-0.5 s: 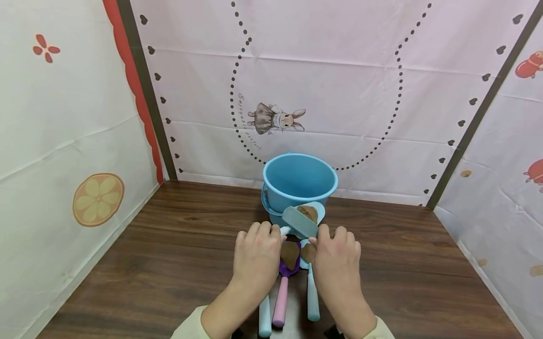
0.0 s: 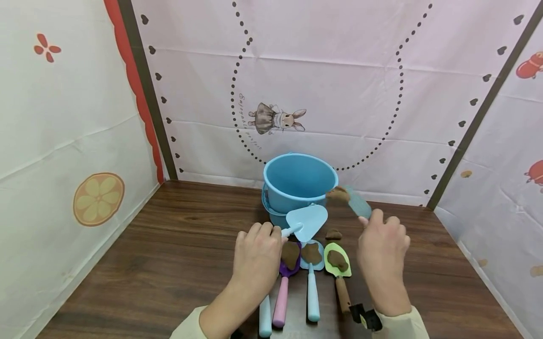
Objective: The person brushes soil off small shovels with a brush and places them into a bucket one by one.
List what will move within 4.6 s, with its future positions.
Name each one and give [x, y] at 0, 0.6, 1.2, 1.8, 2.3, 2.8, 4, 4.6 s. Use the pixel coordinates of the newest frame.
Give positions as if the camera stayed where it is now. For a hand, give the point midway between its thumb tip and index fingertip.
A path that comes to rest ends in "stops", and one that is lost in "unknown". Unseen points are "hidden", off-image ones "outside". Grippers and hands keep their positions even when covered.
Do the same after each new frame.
grey-blue cleaning brush: [359, 205] [308, 221] [302, 225] [344, 208] [341, 207] [341, 205] [305, 220] [320, 213]
brown soil clump: [338, 195] [376, 201] [421, 208] stops
right hand: [350, 221] [311, 237] [307, 239] [343, 225] [339, 224] [340, 222] [308, 236] [320, 230]

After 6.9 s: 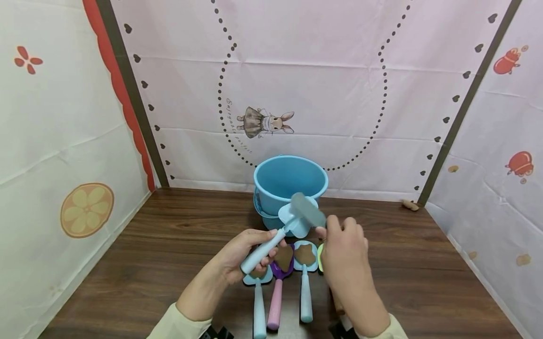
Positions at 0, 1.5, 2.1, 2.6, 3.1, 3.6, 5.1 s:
grey-blue cleaning brush: [311, 213] [338, 205] [339, 205] [341, 204] [341, 204] [338, 205] [331, 206]
light blue pointed shovel: [286, 229] [290, 230] [290, 230] [285, 212] [287, 178] [292, 187] [284, 194]
left hand: [270, 237] [272, 239] [272, 240] [267, 219] [264, 187] [271, 184] [277, 180]
right hand: [312, 229] [336, 223] [337, 223] [340, 222] [340, 223] [337, 224] [330, 224]

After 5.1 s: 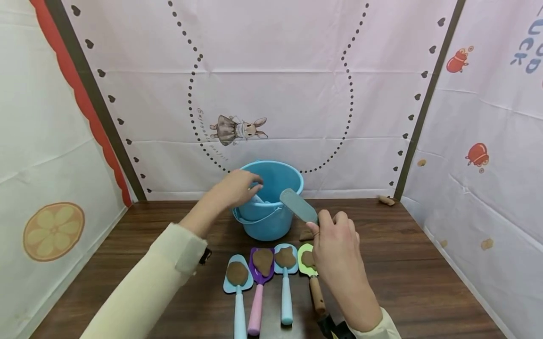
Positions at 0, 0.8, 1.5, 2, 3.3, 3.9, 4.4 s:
grey-blue cleaning brush: [302, 208] [304, 207] [301, 209] [301, 209] [300, 210] [296, 212] [276, 223]
light blue rounded shovel: [238, 295] [238, 295] [239, 300] [237, 295] [226, 279] [248, 252] [252, 230]
round brown soil clump: [237, 273] [237, 273] [238, 274] [235, 274] [233, 266] [263, 248] [272, 218]
left hand: [252, 186] [227, 247] [230, 291] [228, 307] [212, 291] [226, 255] [235, 233]
right hand: [302, 227] [305, 226] [302, 229] [301, 230] [301, 231] [297, 231] [279, 240]

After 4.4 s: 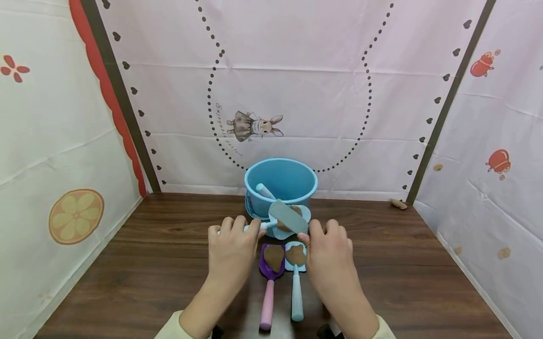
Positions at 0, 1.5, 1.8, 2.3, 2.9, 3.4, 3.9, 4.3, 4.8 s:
grey-blue cleaning brush: [292, 219] [310, 209] [305, 210] [295, 219] [310, 212] [303, 211] [320, 207] [285, 222] [322, 204]
round brown soil clump: [294, 213] [290, 208] [286, 210] [292, 205] [302, 199] [328, 202] stops
right hand: [295, 236] [310, 225] [304, 229] [296, 233] [313, 226] [306, 227] [319, 223] [291, 236] [319, 222]

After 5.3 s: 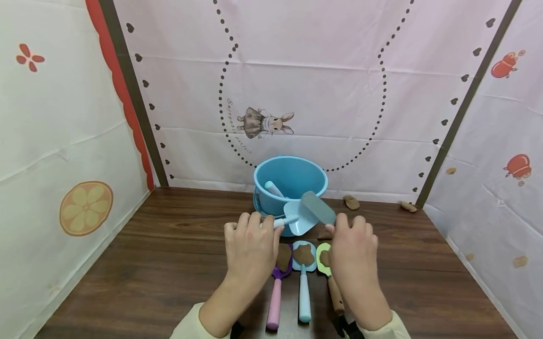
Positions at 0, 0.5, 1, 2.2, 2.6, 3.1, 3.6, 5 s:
grey-blue cleaning brush: [322, 210] [297, 221] [311, 216] [345, 203] [345, 201] [339, 202] [300, 221] [344, 201]
light blue rounded shovel: [286, 221] [279, 223] [286, 224] [287, 219] [291, 223] [297, 229] [294, 234] [299, 231]
left hand: [266, 225] [266, 225] [266, 227] [266, 226] [276, 231] [284, 235] stops
right hand: [321, 226] [303, 234] [314, 232] [343, 222] [343, 222] [339, 223] [304, 237] [341, 219]

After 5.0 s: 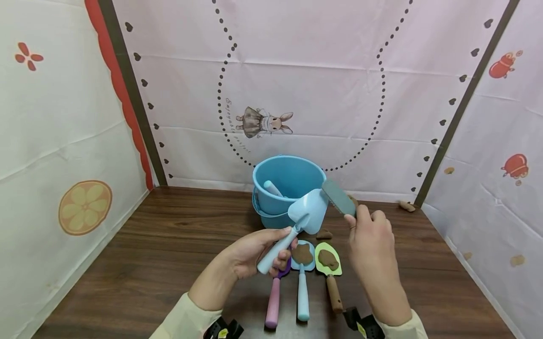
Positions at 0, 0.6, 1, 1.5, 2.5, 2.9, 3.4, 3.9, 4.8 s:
grey-blue cleaning brush: [341, 201] [320, 207] [295, 222] [329, 202] [346, 198] stops
light blue rounded shovel: [296, 230] [295, 230] [289, 235] [293, 228] [295, 229] [295, 229] [295, 230] [291, 206] [289, 177]
left hand: [281, 236] [280, 236] [279, 234] [280, 235] [280, 238] [281, 237] [280, 236] [276, 215] [270, 176]
right hand: [337, 218] [320, 226] [302, 235] [327, 221] [344, 216] stops

